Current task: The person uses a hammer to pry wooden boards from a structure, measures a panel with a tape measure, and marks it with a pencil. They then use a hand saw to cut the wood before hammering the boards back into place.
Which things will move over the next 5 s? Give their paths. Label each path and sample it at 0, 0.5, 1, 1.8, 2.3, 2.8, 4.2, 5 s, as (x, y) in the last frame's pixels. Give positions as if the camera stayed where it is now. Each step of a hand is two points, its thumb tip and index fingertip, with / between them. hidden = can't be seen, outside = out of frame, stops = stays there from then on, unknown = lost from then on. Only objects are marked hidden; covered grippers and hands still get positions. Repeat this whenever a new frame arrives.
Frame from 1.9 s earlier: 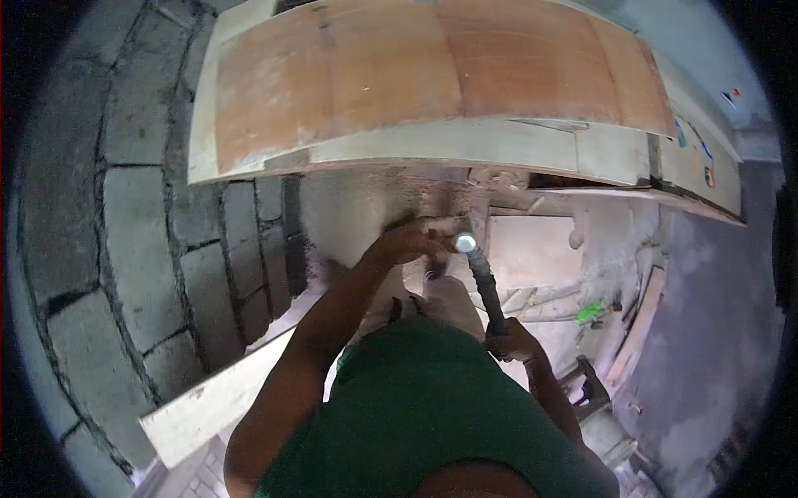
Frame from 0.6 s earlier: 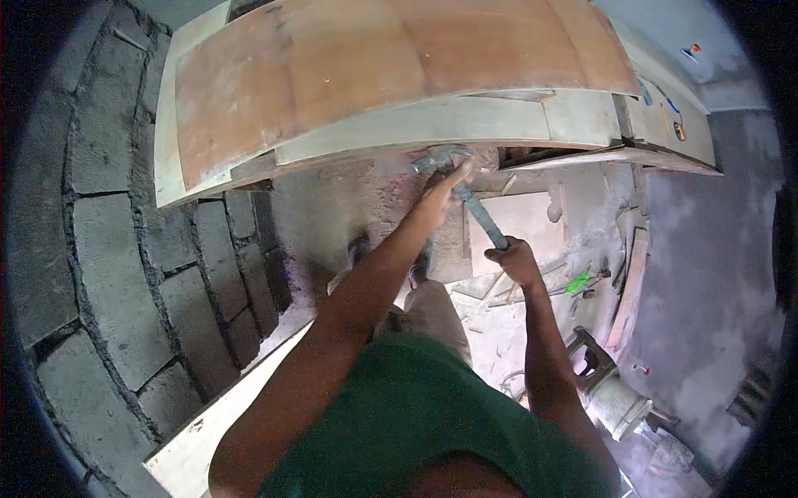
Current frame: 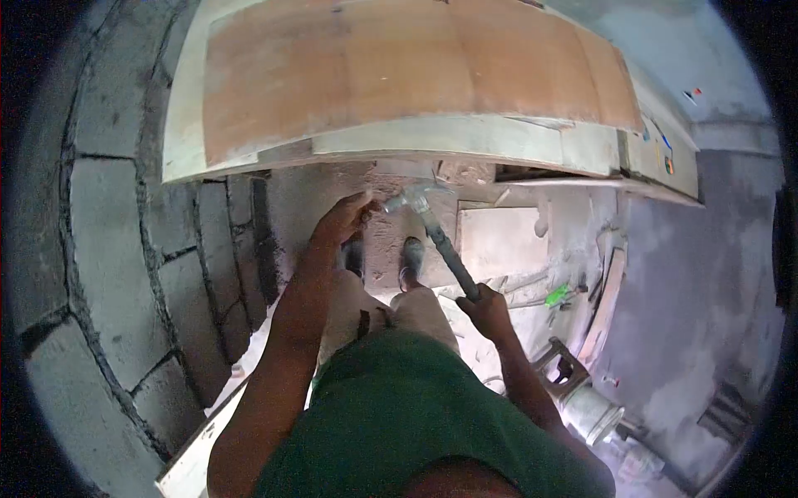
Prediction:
claw hammer: (439, 237) (406, 272) (401, 235) (411, 210) (394, 213) (384, 222) (359, 284) (322, 236)
left hand: (377, 202)/(384, 205) (377, 214)/(384, 222) (372, 237)/(370, 228) (400, 188)/(398, 193) (381, 174)/(387, 178) (379, 176)/(383, 174) (317, 234)/(322, 229) (331, 258)/(331, 251)
right hand: (459, 298)/(472, 295) (464, 305)/(474, 294) (436, 267)/(447, 257) (439, 252)/(448, 248) (406, 268)/(413, 269) (407, 288)/(409, 281) (419, 335)/(426, 330) (316, 258)/(325, 251)

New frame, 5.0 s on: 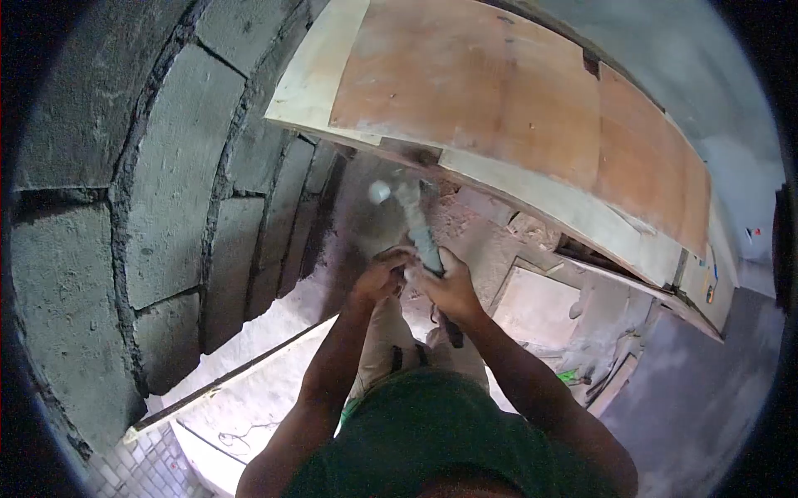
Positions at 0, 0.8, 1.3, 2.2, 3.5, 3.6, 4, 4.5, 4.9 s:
claw hammer: (425, 249) (389, 226) (382, 231) (394, 237) (448, 275) (419, 266) (296, 207) (256, 190) (282, 210)
left hand: (412, 270)/(414, 263) (313, 228)/(320, 236) (321, 251)/(325, 269) (328, 279)/(333, 295) (379, 272)/(385, 274) (353, 297)/(362, 297) (306, 332)/(317, 334) (303, 319)/(312, 323) (284, 290)/(294, 295)
right hand: (412, 267)/(419, 263) (408, 191)/(405, 204) (388, 195)/(390, 206) (375, 217)/(381, 228) (425, 279)/(433, 286) (397, 258)/(406, 267) (284, 188)/(291, 201) (251, 165)/(257, 178) (273, 188)/(280, 202)

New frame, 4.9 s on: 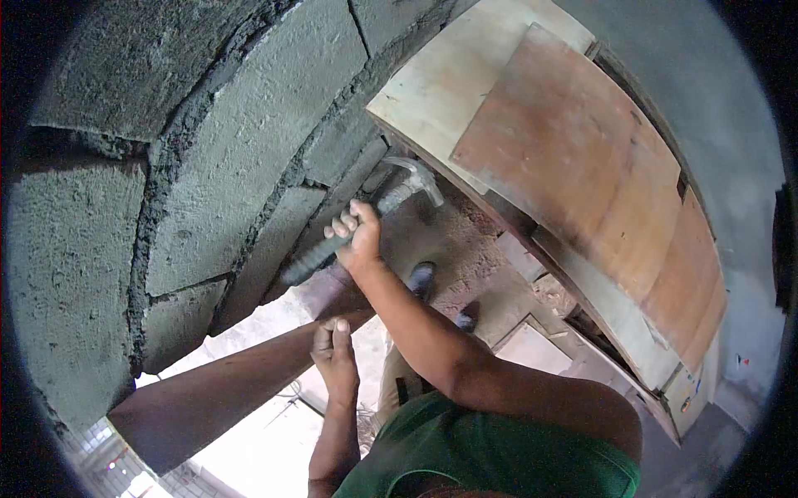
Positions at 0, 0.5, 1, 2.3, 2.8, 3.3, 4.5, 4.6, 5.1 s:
claw hammer: (358, 225) (337, 193) (354, 202) (435, 285) (535, 346) (553, 357) (631, 414) (642, 408) (666, 405)
left hand: (341, 320)/(348, 325) (339, 330)/(346, 336) (284, 240)/(269, 243) (388, 325)/(392, 331) (501, 303)/(505, 308) (539, 330)/(542, 343) (633, 341)/(628, 340) (647, 345)/(643, 341) (670, 363)/(666, 359)
right hand: (355, 196)/(358, 215) (355, 153)/(358, 179) (345, 174)/(347, 185) (418, 275)/(426, 282) (521, 362)/(531, 365) (544, 379)/(545, 380) (634, 405)/(626, 412) (646, 400)/(638, 406) (667, 403)/(664, 402)

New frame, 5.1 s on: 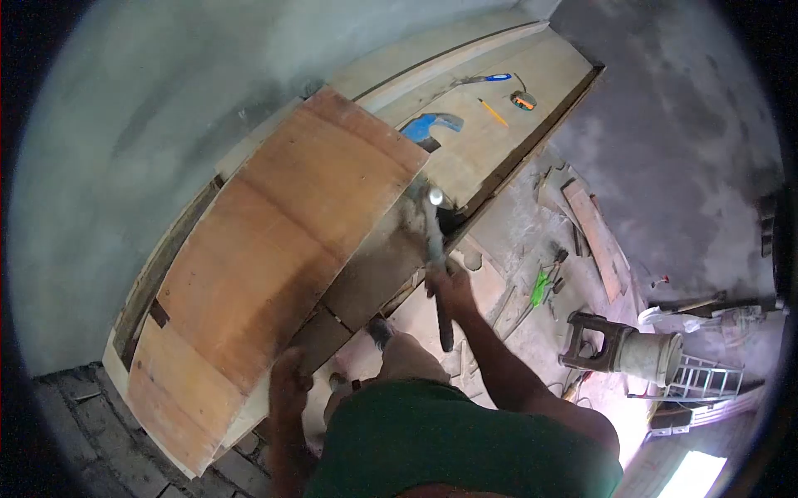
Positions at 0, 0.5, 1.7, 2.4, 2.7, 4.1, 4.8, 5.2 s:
claw hammer: (438, 261) (464, 171) (461, 162) (234, 330) (231, 338) (251, 335) stops
teal and orange tape measure: (524, 100) (524, 100) (524, 100) (524, 100) (524, 100) (524, 100) (512, 96) (490, 177)
brown plywood panel: (249, 259) (252, 257) (220, 316) (189, 375) (187, 383) (254, 261) stops
left hand: (301, 356)/(302, 353) (347, 239)/(355, 238) (352, 285)/(359, 279) (263, 447)/(265, 438) (190, 469)/(189, 468) (285, 411)/(281, 403) (397, 374)/(398, 369) (458, 275)/(432, 271)
right hand: (430, 265)/(431, 267) (456, 182)/(465, 152) (444, 180)/(446, 176) (226, 350)/(218, 337) (230, 360)/(219, 349) (507, 139)/(507, 129) (509, 97)/(511, 93) (492, 165)/(479, 165)

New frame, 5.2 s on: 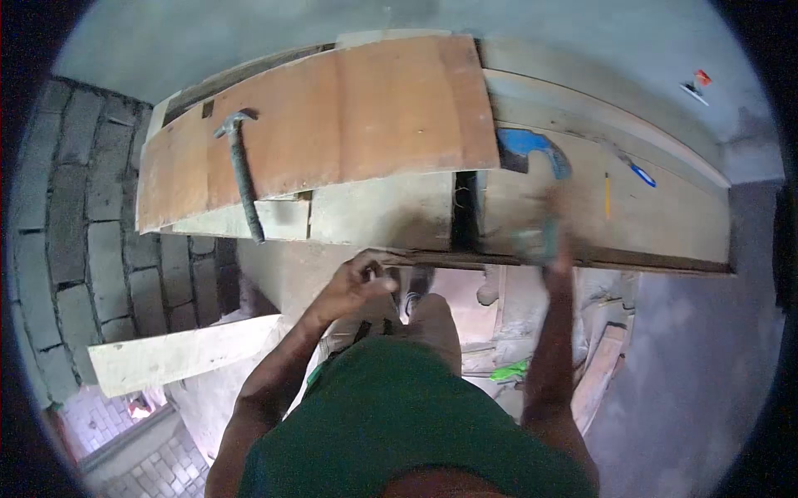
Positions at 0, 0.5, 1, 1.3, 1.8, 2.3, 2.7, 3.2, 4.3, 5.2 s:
teal and orange tape measure: (539, 243) (401, 268) (469, 262) (516, 256) (504, 201) (460, 207) (442, 243) (441, 266) (413, 242) (414, 241)
brown plywood panel: (305, 122) (305, 122) (305, 122) (305, 122) (305, 122) (305, 122) (305, 122) (305, 122) (336, 124) (329, 131)
left hand: (393, 281)/(387, 257) (395, 293)/(397, 249) (448, 301)/(445, 231) (514, 289)/(508, 222) (521, 212)/(508, 193) (469, 205)/(451, 191) (454, 236)/(424, 216) (452, 262)/(440, 252) (426, 230)/(421, 225) (422, 233)/(411, 220)
right hand: (552, 237)/(543, 224) (419, 248)/(411, 259) (448, 226)/(428, 217) (491, 216)/(473, 209) (554, 195)/(545, 198) (473, 186)/(470, 187) (444, 122)/(446, 124) (443, 133)/(439, 136) (497, 93)/(488, 92) (411, 119)/(411, 115)

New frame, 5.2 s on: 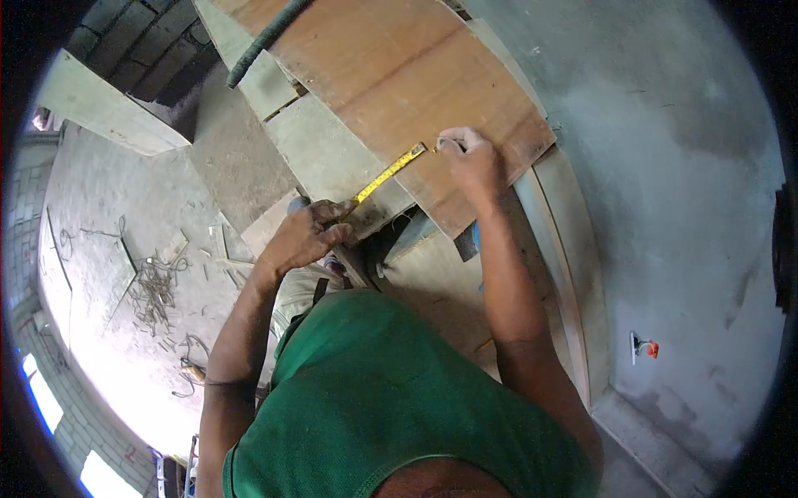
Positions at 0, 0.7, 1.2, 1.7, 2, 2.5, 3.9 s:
teal and orange tape measure: (334, 218) (333, 218) (332, 219) (279, 198) (297, 169) (316, 168) (316, 168)
left hand: (346, 225)/(349, 204) (348, 225)/(352, 208) (346, 226)/(351, 204) (295, 191)/(286, 168) (311, 161)/(285, 138) (357, 142)/(353, 130) (435, 149)/(438, 146)
right hand: (444, 138)/(447, 134) (435, 141)/(439, 139) (434, 143)/(438, 141) (429, 143)/(436, 143) (431, 146)/(438, 148) (431, 144)/(438, 145) (492, 323)/(497, 319)

